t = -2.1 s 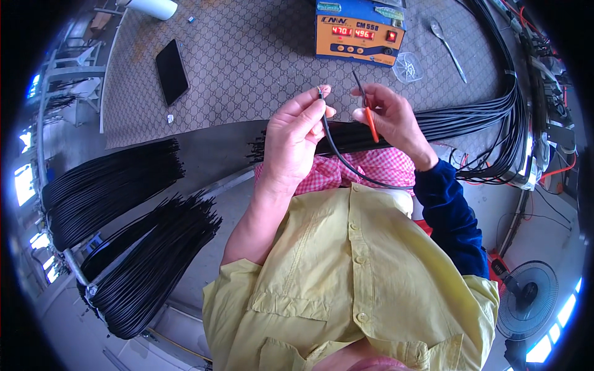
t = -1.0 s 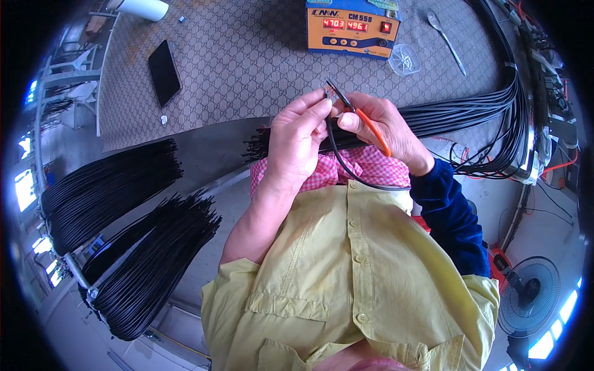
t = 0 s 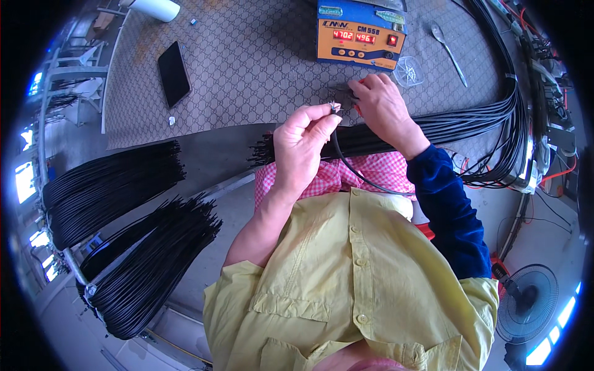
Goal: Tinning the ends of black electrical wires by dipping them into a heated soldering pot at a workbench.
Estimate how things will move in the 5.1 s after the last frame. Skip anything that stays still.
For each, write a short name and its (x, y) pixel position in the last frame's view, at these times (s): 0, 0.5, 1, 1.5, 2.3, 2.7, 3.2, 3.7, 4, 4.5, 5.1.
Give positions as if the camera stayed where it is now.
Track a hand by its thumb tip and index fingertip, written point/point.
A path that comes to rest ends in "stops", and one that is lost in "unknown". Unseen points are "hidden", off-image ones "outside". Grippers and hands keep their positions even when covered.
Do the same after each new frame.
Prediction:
black electrical wire: (360, 177) (366, 180) (400, 190) (419, 200) (425, 203) (424, 204) (427, 201) hidden hidden hidden hidden
black electrical wire: hidden hidden hidden hidden hidden hidden hidden hidden (405, 155) (372, 181) (376, 178)
left hand: (334, 118)/(334, 104) (337, 109)/(340, 102) (374, 115)/(385, 107) (402, 124)/(411, 119) (402, 110)/(417, 123) (395, 110)/(414, 123) (400, 114)/(417, 125) (361, 151)/(366, 155) (358, 158)/(362, 160) (320, 150)/(329, 147) (335, 162)/(347, 155)
right hand: (360, 100)/(355, 84) (351, 144)/(349, 149) (381, 161)/(385, 157) (402, 170)/(412, 167) (411, 172)/(420, 171) (410, 172)/(420, 169) (421, 167)/(434, 167) (439, 190)/(443, 186) (417, 167)/(421, 161) (397, 196)/(398, 186) (380, 183)/(381, 185)

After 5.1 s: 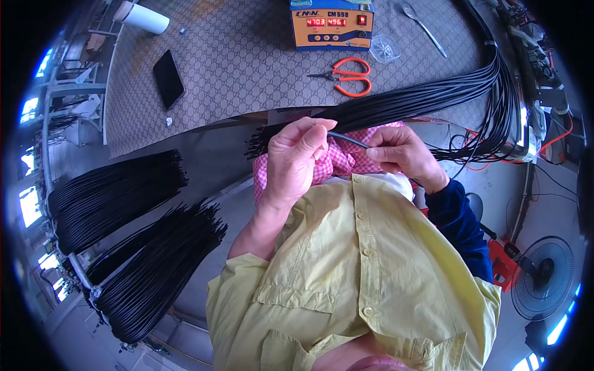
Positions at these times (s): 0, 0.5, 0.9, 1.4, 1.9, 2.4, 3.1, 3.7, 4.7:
orange-handled scissors: (345, 77) (345, 77) (345, 77) (345, 77) (337, 76) (343, 107) (338, 109) (334, 76) (334, 76)
black electrical wire: (364, 146) (375, 155) (394, 171) (381, 165) (349, 163) (347, 161) (348, 162) (359, 155) (382, 150)
left hand: (318, 130)/(329, 123) (345, 122)/(339, 125) (305, 93)/(333, 95) (329, 109)/(338, 102) (305, 107)/(313, 103) (308, 104)/(313, 102) (307, 101)/(312, 102) (305, 98)/(311, 92) (306, 101)/(311, 96)
right hand: (370, 153)/(372, 157) (353, 148)/(358, 146) (363, 132)/(364, 141) (346, 131)/(352, 137) (340, 77)/(337, 65) (335, 127)/(331, 111) (328, 125)/(329, 110) (332, 91)/(330, 76) (343, 113)/(340, 124)

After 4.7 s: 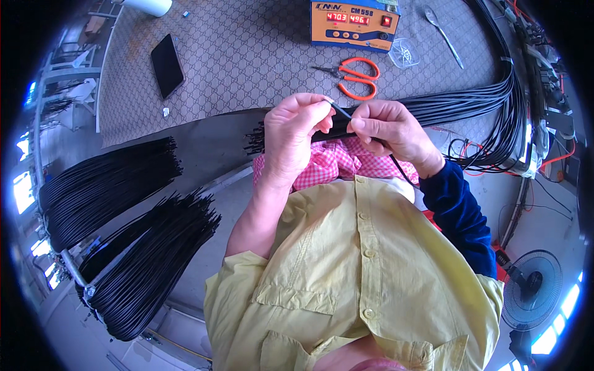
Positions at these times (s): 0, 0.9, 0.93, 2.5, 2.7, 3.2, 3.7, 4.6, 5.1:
black electrical wire: (395, 163) (390, 163) (390, 163) (370, 148) (370, 148) (374, 143) (391, 160) stops
left hand: (320, 103)/(326, 98) (328, 105)/(331, 97) (327, 104)/(330, 97) (308, 88)/(320, 102) (310, 91)/(321, 102) (308, 102)/(321, 99) (309, 99)/(326, 98) (322, 91)/(337, 100) (324, 85)/(339, 97)
right hand: (359, 119)/(353, 130) (359, 119)/(358, 121) (358, 120)/(358, 121) (349, 117)/(349, 122) (349, 118)/(348, 122) (349, 116)/(352, 113) (358, 118)/(357, 112) (364, 111)/(356, 114) (367, 112)/(360, 116)

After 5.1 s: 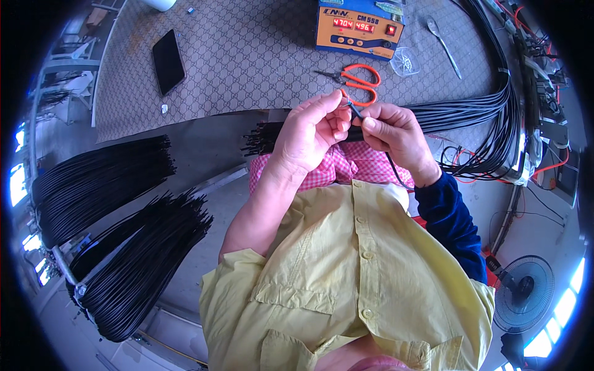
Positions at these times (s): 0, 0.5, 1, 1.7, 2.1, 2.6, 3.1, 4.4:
black electrical wire: (393, 167) (396, 163) (403, 162) (456, 171) (461, 176) (465, 172) (479, 142) (446, 67)
left hand: (327, 89)/(341, 102) (324, 89)/(343, 100) (333, 96)/(349, 98) (331, 111)/(339, 109) (333, 113)/(338, 110) (332, 115)/(338, 111) (329, 113)/(335, 111) (324, 104)/(332, 105)
right hand: (368, 118)/(361, 122) (368, 117)/(363, 119) (381, 105)/(377, 101) (427, 66)/(426, 66) (432, 68)/(430, 66) (428, 62)/(428, 62) (436, 58)/(434, 55) outside

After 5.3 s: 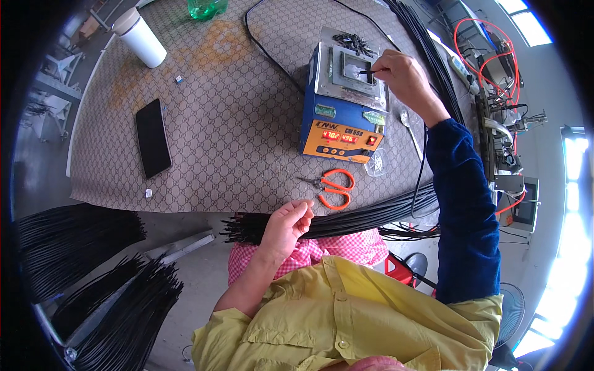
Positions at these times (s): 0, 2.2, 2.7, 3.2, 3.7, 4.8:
black electrical wire: (422, 165) (424, 171) (423, 170) (416, 168) (388, 191) (400, 191)
right hand: (379, 71)/(378, 67) (378, 73)/(378, 71) (377, 74)/(374, 71) (385, 83)/(383, 78) (378, 113)/(372, 111) (379, 104)/(377, 99)

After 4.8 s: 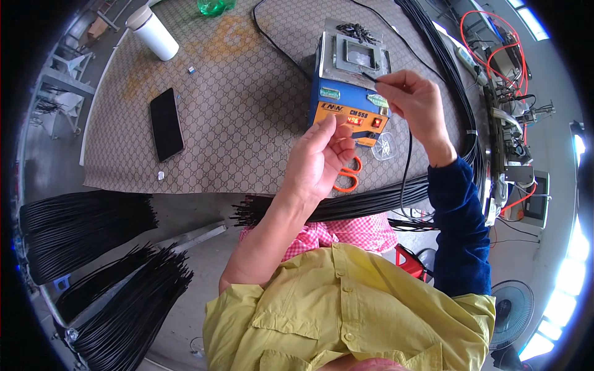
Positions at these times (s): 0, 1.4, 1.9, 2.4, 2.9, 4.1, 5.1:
black electrical wire: (406, 172) (395, 178) (371, 223) (379, 233) (379, 236) (378, 215) (390, 250)
left hand: (327, 116)/(342, 118) (332, 139)/(339, 136) (355, 170)/(359, 160) (352, 182)/(361, 176) (346, 178)/(359, 179) (356, 192)/(363, 188) (383, 197)/(393, 202)
right hand: (381, 86)/(380, 82) (382, 95)/(375, 96) (368, 169)/(364, 165) (366, 191)/(369, 185) (367, 194)/(367, 188) (366, 204)/(370, 200) (397, 215)/(393, 210)

